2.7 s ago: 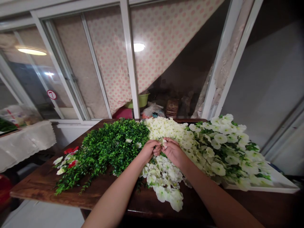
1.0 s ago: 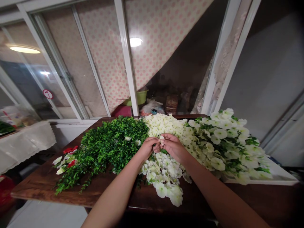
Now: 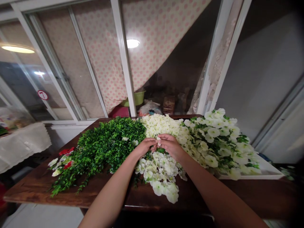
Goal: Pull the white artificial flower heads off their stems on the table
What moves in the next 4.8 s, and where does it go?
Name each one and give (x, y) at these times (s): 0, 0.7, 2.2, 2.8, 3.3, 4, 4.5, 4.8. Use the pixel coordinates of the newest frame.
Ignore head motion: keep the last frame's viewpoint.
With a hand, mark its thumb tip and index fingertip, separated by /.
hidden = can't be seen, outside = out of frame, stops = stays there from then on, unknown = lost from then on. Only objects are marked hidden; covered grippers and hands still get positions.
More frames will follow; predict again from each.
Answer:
small white artificial flower head: (159, 141) (158, 138) (164, 138) (168, 133) (193, 116) hidden hidden hidden
left hand: (158, 141)/(155, 147) (154, 136)/(154, 133) (157, 148)/(156, 149) (154, 140)/(155, 134) (154, 142)/(155, 140) (155, 144)/(155, 145) (151, 143)/(154, 140) (153, 146)/(155, 144)
right hand: (159, 141)/(158, 137) (163, 134)/(166, 135) (165, 134)/(167, 136) (170, 130)/(172, 131) (194, 114)/(192, 117) (190, 117)/(185, 118) (164, 145)/(162, 142) (166, 144)/(164, 146)

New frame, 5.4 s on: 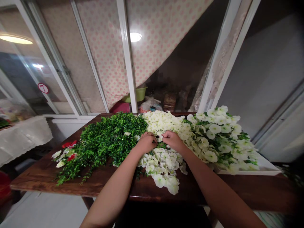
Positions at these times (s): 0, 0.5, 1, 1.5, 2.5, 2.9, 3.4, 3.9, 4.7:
left hand: (157, 144)/(157, 144) (155, 134)/(156, 136) (158, 137)/(157, 132) (158, 135)/(157, 137) stops
right hand: (164, 139)/(165, 140) (163, 136)/(165, 135) (161, 136)/(162, 135) (159, 136)/(161, 135) (161, 135)/(163, 138) (161, 134)/(163, 137) stops

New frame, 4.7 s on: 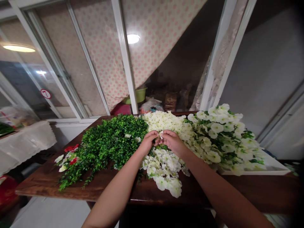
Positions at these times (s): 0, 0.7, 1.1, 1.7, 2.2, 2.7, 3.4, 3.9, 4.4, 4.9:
small white artificial flower head: (161, 135) (180, 120) (189, 107) hidden hidden hidden hidden hidden hidden hidden
small white artificial flower head: hidden hidden hidden hidden hidden hidden (157, 144) (157, 137) (165, 132) (158, 138)
left hand: (159, 135)/(158, 137) (156, 132)/(159, 133) (158, 134)/(160, 135) (161, 136)/(162, 137) (156, 135)/(157, 136) (155, 143)/(154, 144) (154, 144)/(154, 143) (157, 138)/(157, 138) (149, 131)/(150, 131) (143, 132)/(144, 125)
right hand: (161, 135)/(162, 137) (181, 119)/(183, 121) (188, 109)/(189, 109) (188, 107)/(186, 107) (166, 132)/(166, 131) (164, 139)/(162, 139) (158, 144)/(159, 143) (158, 137)/(157, 137) (164, 131)/(165, 136) (158, 137)/(159, 141)

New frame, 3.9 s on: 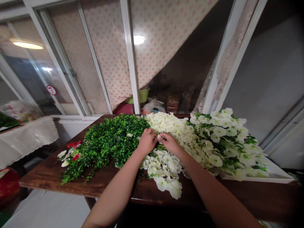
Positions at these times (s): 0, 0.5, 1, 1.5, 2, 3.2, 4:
small white artificial flower head: (159, 137) (167, 133) (160, 139) (156, 145) (159, 139) (160, 135) (161, 134)
left hand: (159, 139)/(158, 139) (151, 131)/(152, 131) (145, 132)/(146, 125) (152, 138)/(152, 134) (150, 141)/(150, 140) (153, 128)/(153, 130) (159, 132)/(156, 136)
right hand: (160, 138)/(158, 138) (166, 132)/(167, 137) (159, 137)/(161, 142) (156, 147)/(155, 149) (160, 140)/(159, 142) (161, 133)/(161, 134) (162, 132)/(160, 135)

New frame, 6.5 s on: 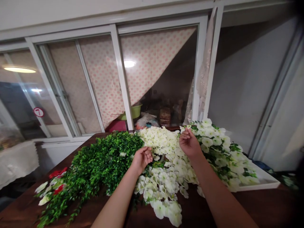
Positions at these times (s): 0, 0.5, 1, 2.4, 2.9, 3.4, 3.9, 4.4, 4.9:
small white artificial flower head: (183, 130) (183, 129) (188, 126) (198, 126) hidden hidden hidden hidden hidden
small white artificial flower head: hidden hidden hidden hidden hidden hidden (158, 158) (160, 152) (162, 151)
left hand: (148, 147)/(150, 149) (148, 147)/(151, 149) (149, 148)/(152, 150) (153, 150)/(155, 152) (152, 150)/(152, 154) (149, 148)/(151, 149) (150, 152)/(152, 153) (154, 163)/(153, 164) (154, 164)/(151, 164)
right hand: (186, 127)/(188, 129) (185, 127)/(186, 129) (192, 128)/(190, 129) (201, 126)/(200, 125) (182, 130)/(181, 129) (162, 159)/(156, 158) (160, 158)/(157, 159) (162, 155)/(159, 150) (161, 153)/(161, 153)

